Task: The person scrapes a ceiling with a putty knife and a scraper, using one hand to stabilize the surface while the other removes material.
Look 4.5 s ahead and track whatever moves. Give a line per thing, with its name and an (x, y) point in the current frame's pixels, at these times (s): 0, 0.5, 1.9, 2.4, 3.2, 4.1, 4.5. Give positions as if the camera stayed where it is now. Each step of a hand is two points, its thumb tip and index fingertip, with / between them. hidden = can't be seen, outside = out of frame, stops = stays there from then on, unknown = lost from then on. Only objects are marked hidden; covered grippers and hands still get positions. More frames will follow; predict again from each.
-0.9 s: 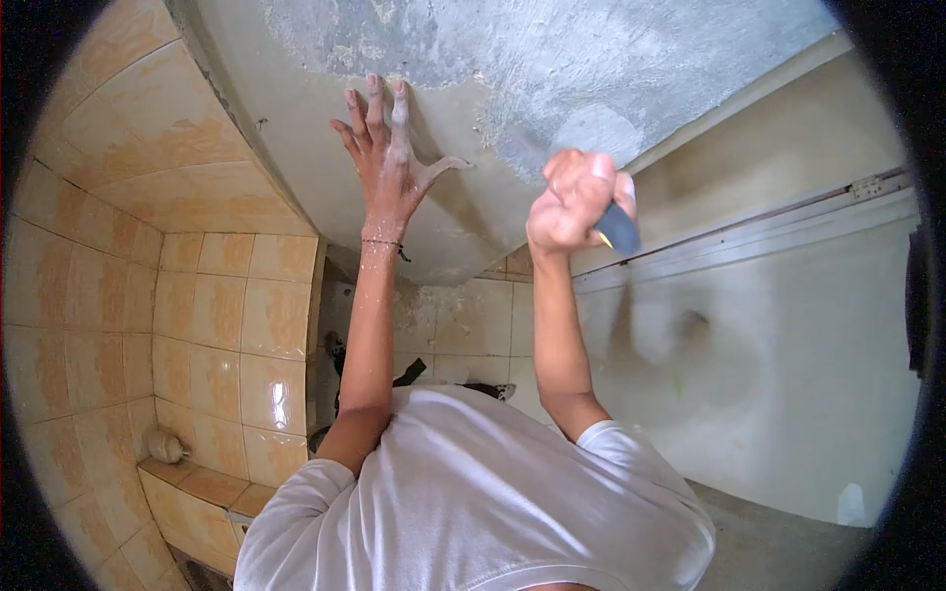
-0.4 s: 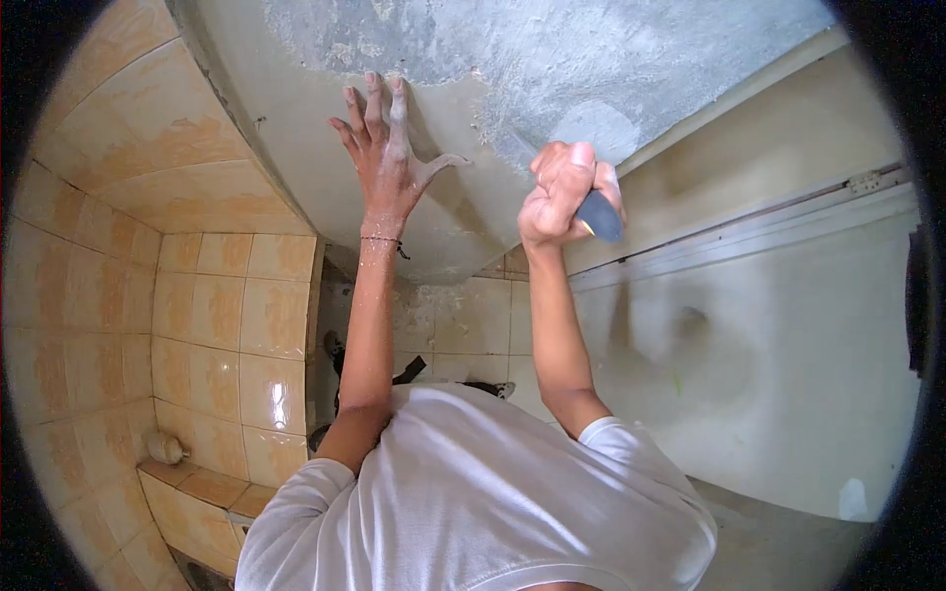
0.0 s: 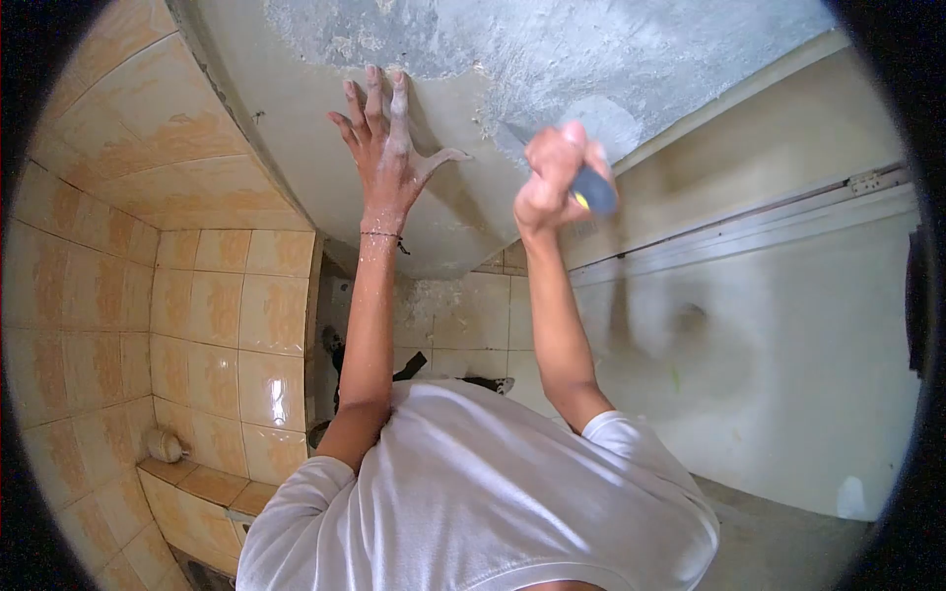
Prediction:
putty knife with grey and yellow handle: (568, 168) (569, 152) (610, 169) (591, 151) (544, 136) (565, 145) (564, 137)
right hand: (574, 128)/(559, 172) (596, 120)/(573, 160) (649, 129)/(612, 169) (625, 117)/(591, 153) (568, 95)/(547, 142) (609, 97)/(565, 139) (586, 81)/(542, 120)

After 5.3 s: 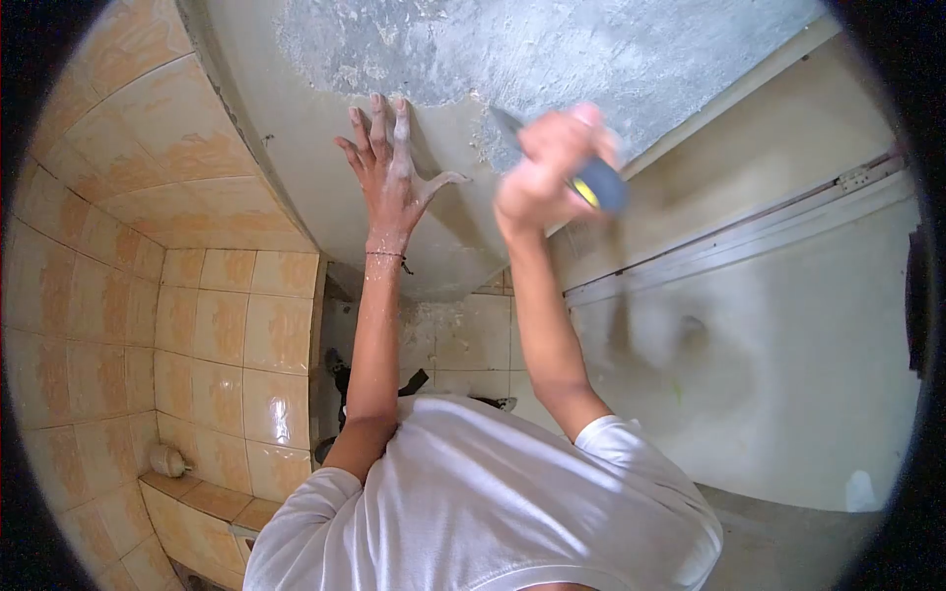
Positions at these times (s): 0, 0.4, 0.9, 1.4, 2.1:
putty knife with grey and yellow handle: (562, 161) (537, 159) (546, 167) (557, 187) (555, 177)
right hand: (585, 111)/(551, 152) (562, 113)/(533, 157) (585, 139)/(555, 186) (569, 133)/(551, 182) (565, 131)/(554, 186)

